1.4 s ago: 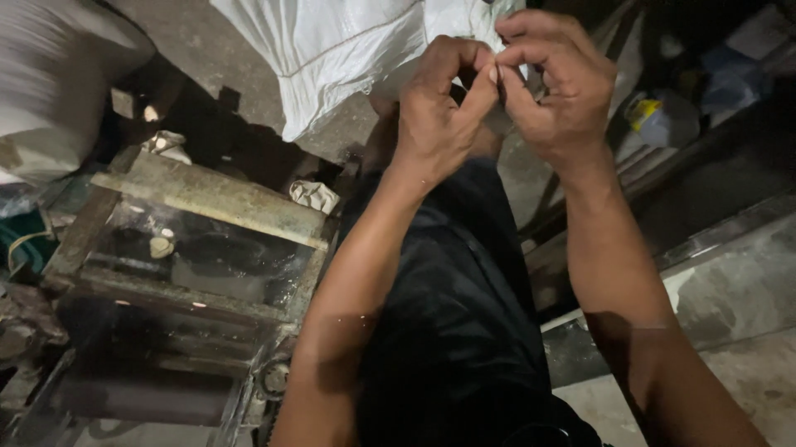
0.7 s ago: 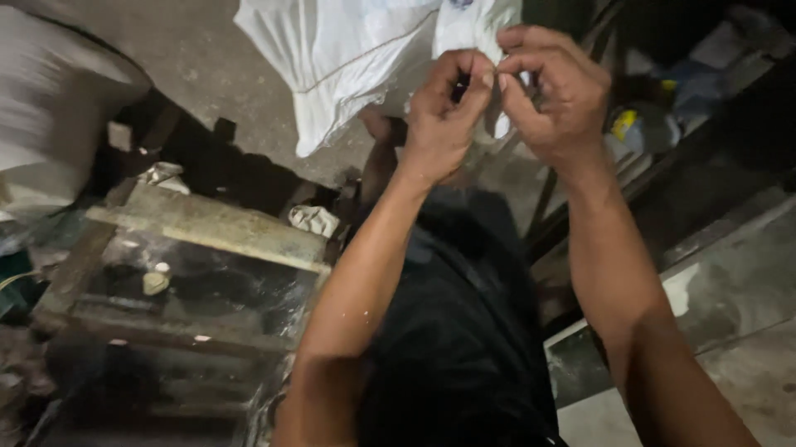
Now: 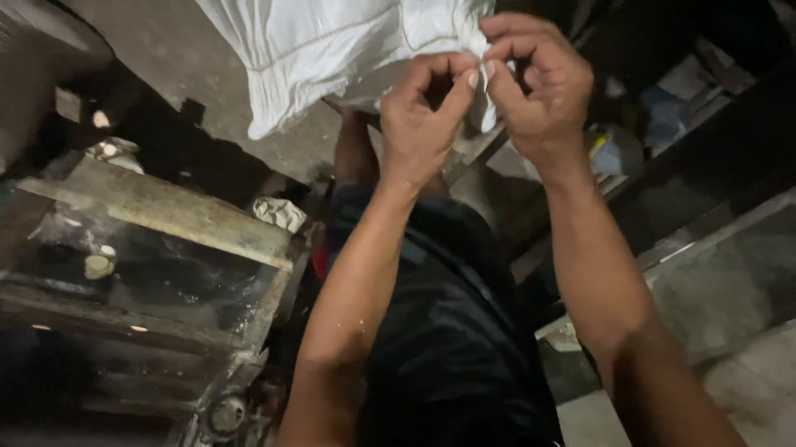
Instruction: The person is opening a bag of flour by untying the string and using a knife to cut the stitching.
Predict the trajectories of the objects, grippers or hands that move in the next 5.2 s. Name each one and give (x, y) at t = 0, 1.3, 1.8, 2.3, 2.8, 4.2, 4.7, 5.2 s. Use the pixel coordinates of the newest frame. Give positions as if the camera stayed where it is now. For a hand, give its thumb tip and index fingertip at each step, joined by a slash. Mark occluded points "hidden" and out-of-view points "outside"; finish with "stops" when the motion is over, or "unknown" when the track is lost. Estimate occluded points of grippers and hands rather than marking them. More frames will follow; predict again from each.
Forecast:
white flour sack with red print: (342, 43) (352, 33) outside outside outside stops
left hand: (470, 74)/(464, 65) (461, 65)/(460, 70) (465, 33)/(465, 35) outside outside (609, 36)/(602, 38) (525, 83)/(521, 95) (325, 16)/(321, 21)
right hand: (489, 64)/(492, 52) (478, 64)/(485, 53) (480, 25)/outside outside outside outside outside outside

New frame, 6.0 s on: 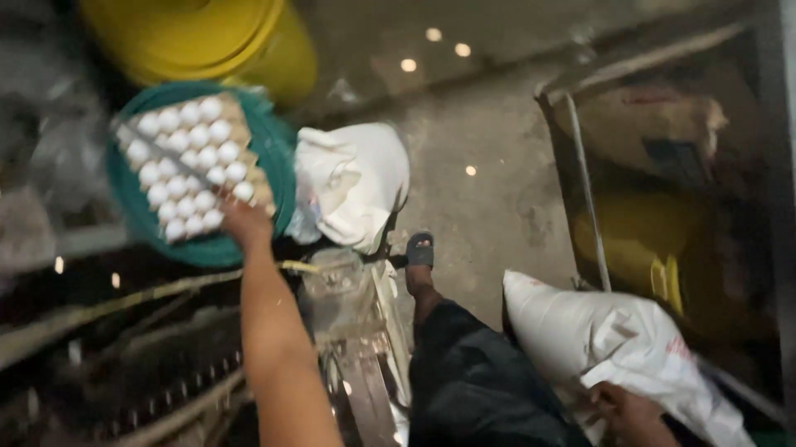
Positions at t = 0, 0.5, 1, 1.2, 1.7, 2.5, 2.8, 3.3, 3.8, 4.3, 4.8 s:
white flour sack with red print: (616, 354) (616, 354) (616, 354) (616, 354) (652, 216) (692, 225) (707, 224) (712, 228) (753, 238) (780, 250) outside
long knife with wooden handle: (180, 165) (143, 201) (486, 187) (660, 261) outside (789, 298) (782, 297) (790, 294) (794, 298) outside outside
thin stitching string: hidden hidden hidden hidden (701, 242) (746, 248) (752, 243) (744, 242) (764, 245) (770, 249) (776, 239)
left hand: (257, 200)/(232, 189) (185, 192)/(184, 197) (524, 325)/(525, 294) (630, 365)/(628, 350) (724, 358)/(714, 339) (744, 330)/(735, 311) (742, 330)/(731, 312) (754, 322)/(744, 308) (741, 331)/(738, 320) (777, 330)/(769, 312) (774, 341)/(772, 320)
right hand: (598, 407)/(595, 405) (608, 374)/(610, 368) (772, 330)/(771, 328) (767, 286)/(786, 275) (748, 286)/(746, 291) (762, 295)/(761, 292) (765, 296)/(762, 294) (750, 296)/(754, 297) (763, 300)/(776, 300) (769, 303)/(784, 305) (777, 299)/(789, 304)

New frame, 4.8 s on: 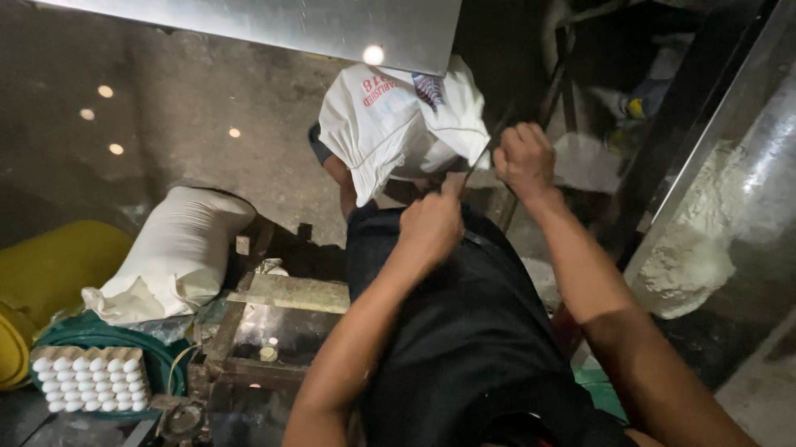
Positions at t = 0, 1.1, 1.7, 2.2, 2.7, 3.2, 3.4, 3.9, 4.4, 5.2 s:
white flour sack with red print: (400, 122) (383, 121) (383, 121) (411, 98) (415, 90) (412, 92) (409, 97) (401, 103) (402, 107) (404, 113)
long knife with wooden handle: (483, 151) (453, 194) (261, 24) (276, 16) stops
thin stitching string: (410, 120) (391, 113) (391, 113) (423, 101) (430, 97) (432, 97) (430, 98) (426, 98) (428, 97) (433, 100)
left hand: (455, 205)/(455, 185) (427, 241)/(430, 217) (287, 48)/(251, 2) (480, 149)/(485, 135) (500, 138)/(499, 130) (495, 134)/(495, 128) (500, 136)/(498, 128) (489, 129)/(489, 130) (496, 127)/(493, 126) (502, 143)/(494, 134)
right hand: (506, 145)/(511, 145) (570, 128)/(574, 129) (520, 145)/(523, 132) (495, 143)/(497, 139) (504, 144)/(506, 139) (507, 138)/(506, 135) (505, 140)/(505, 136) (506, 135)/(505, 131) (506, 136)/(506, 134) (504, 144)/(505, 138)

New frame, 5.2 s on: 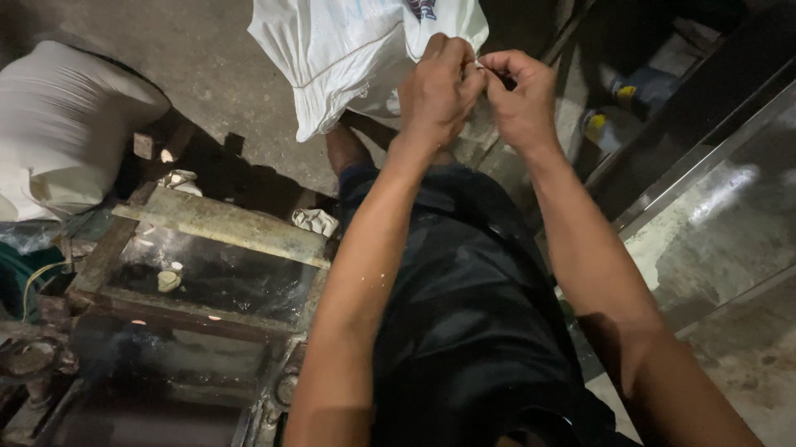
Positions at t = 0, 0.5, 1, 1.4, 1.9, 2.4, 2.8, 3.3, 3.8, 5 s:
white flour sack with red print: (361, 52) (354, 47) (350, 42) (331, 35) (323, 33) (312, 33) (306, 40) (303, 78) (280, 69) (275, 80)
thin stitching string: (388, 35) (387, 27) (503, 78) (507, 91) (464, 35) (452, 56) (462, 75) (392, 62) (348, 78) (349, 84)
left hand: (479, 68)/(469, 59) (478, 127)/(478, 123) (478, 134)/(479, 115) (470, 82)/(484, 57) (495, 75)/(486, 51) (370, 40)/(381, 43) (386, 41)/(401, 43) (321, 42)/(326, 45) (342, 77)/(350, 72) (341, 84)/(349, 75)
right hand: (481, 69)/(479, 63) (470, 79)/(474, 51) (568, 104)/(551, 109) (582, 103)/(564, 110) (469, 55)/(450, 41) (461, 65)/(461, 63) (483, 66)/(482, 71) (404, 68)/(405, 47) (361, 81)/(363, 70) (356, 82)/(360, 77)

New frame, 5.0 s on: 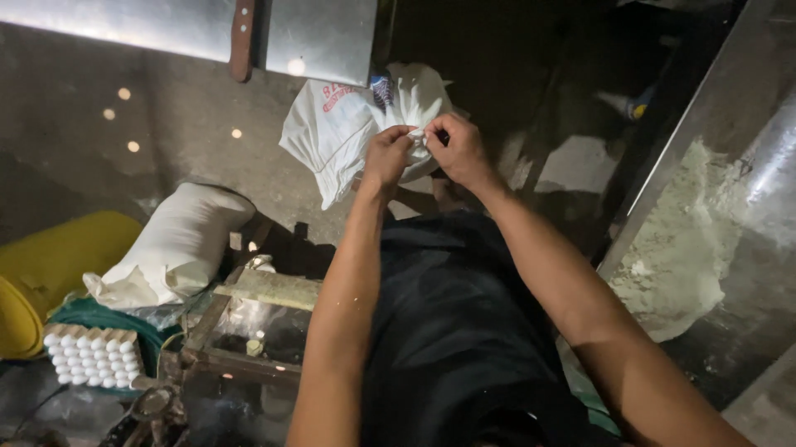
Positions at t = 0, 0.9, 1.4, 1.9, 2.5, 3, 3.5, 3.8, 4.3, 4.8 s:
white flour sack with red print: (361, 127) (392, 143) stops
thin stitching string: (419, 133) (557, 234) (484, 263) (385, 218) (128, 250) (48, 260) hidden hidden hidden hidden
left hand: (411, 137)/(418, 131) (502, 220)/(514, 202) (313, 250)/(311, 238) (42, 340)/(68, 346) (63, 235)/(78, 220) (32, 273)/(25, 256) outside (28, 264)/(16, 271) (138, 193)/(133, 192) (119, 199)/(106, 200)
right hand: (425, 133)/(429, 129) (778, 337)/(768, 329) unknown

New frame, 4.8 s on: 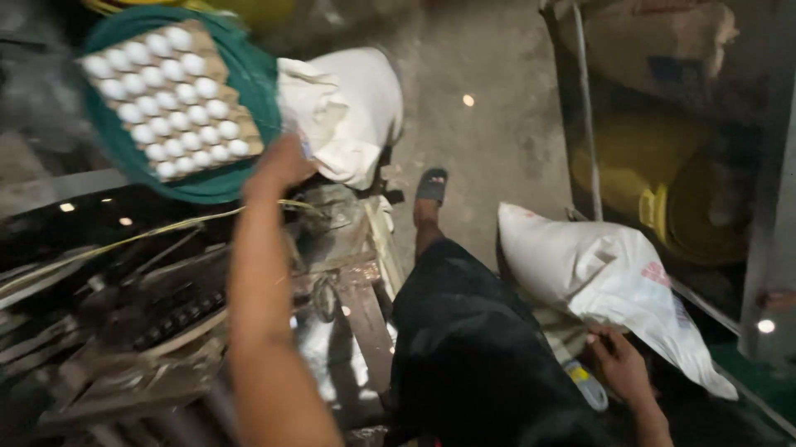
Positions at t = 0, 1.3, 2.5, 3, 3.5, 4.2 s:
left hand: (316, 167)/(292, 144) (278, 215)/(257, 197) (719, 156)/(722, 139) outside outside outside
right hand: (589, 340)/(591, 331) (520, 355)/(519, 353) (669, 329)/(656, 321) (776, 338)/(767, 329) outside outside

